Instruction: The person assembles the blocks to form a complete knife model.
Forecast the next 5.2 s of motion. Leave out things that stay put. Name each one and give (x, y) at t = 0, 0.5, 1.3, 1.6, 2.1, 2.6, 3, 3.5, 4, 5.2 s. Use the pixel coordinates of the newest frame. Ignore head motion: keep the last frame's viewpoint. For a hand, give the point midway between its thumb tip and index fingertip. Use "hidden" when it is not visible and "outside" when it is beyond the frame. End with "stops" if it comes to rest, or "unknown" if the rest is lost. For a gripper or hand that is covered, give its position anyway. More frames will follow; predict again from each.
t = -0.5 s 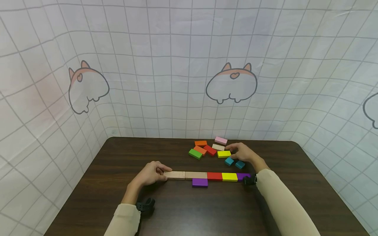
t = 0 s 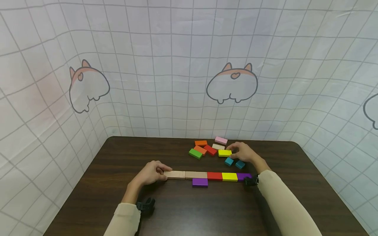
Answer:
yellow rectangular block: (225, 153) (228, 154) (229, 176) (226, 182) (221, 184) (219, 184) (219, 184) (217, 183) stops
right hand: (226, 151) (229, 153) (231, 175) (227, 179) (222, 181) (220, 181) (221, 182) (220, 181) (218, 181) (218, 174)

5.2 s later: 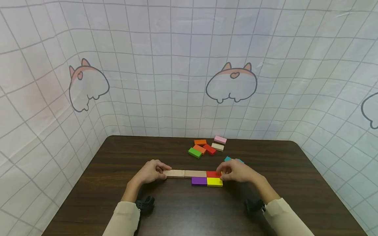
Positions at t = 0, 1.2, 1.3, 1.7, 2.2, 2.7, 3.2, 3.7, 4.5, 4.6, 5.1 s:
red rectangular block: (210, 149) (210, 149) (210, 149) (210, 150) (213, 150) (218, 157) (230, 171) (234, 182) stops
right hand: (217, 173) (210, 149) (210, 149) (210, 149) (212, 149) (218, 156) (230, 169) (233, 179) stops

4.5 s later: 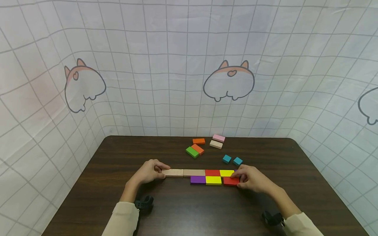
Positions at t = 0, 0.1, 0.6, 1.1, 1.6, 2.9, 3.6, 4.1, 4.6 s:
right hand: (232, 179) (232, 179) (232, 179) (231, 178) (231, 178) (220, 148) (217, 144) stops

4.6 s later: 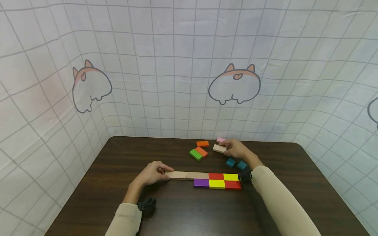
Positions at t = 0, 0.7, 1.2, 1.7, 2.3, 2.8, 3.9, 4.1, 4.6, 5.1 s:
short natural wood block: (220, 149) (224, 160) (226, 176) (215, 191) (206, 193) (205, 193) (202, 191) stops
right hand: (220, 148) (224, 159) (226, 175) (217, 189) (208, 191) (207, 192) (204, 189) (204, 189) (205, 183) (208, 159)

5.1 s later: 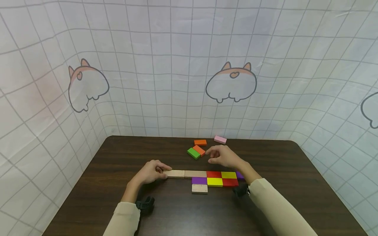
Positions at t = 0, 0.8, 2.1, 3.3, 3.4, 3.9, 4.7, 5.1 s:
orange rectangular block: (199, 150) (199, 150) (206, 153) (220, 175) (220, 179) (219, 190) stops
right hand: (206, 157) (199, 149) (205, 151) (220, 174) (220, 178) (218, 188) stops

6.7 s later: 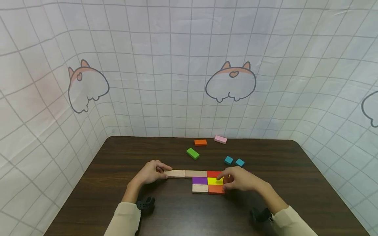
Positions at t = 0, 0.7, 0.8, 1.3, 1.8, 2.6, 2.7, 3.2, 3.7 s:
pink rectangular block: (220, 140) (220, 140) (220, 140) (220, 138) (220, 138) (221, 142) (220, 142) (224, 156) (233, 178)
right hand: (218, 180) (221, 144) (221, 142) (221, 140) (220, 138) (220, 141) (220, 142) (224, 156) (233, 176)

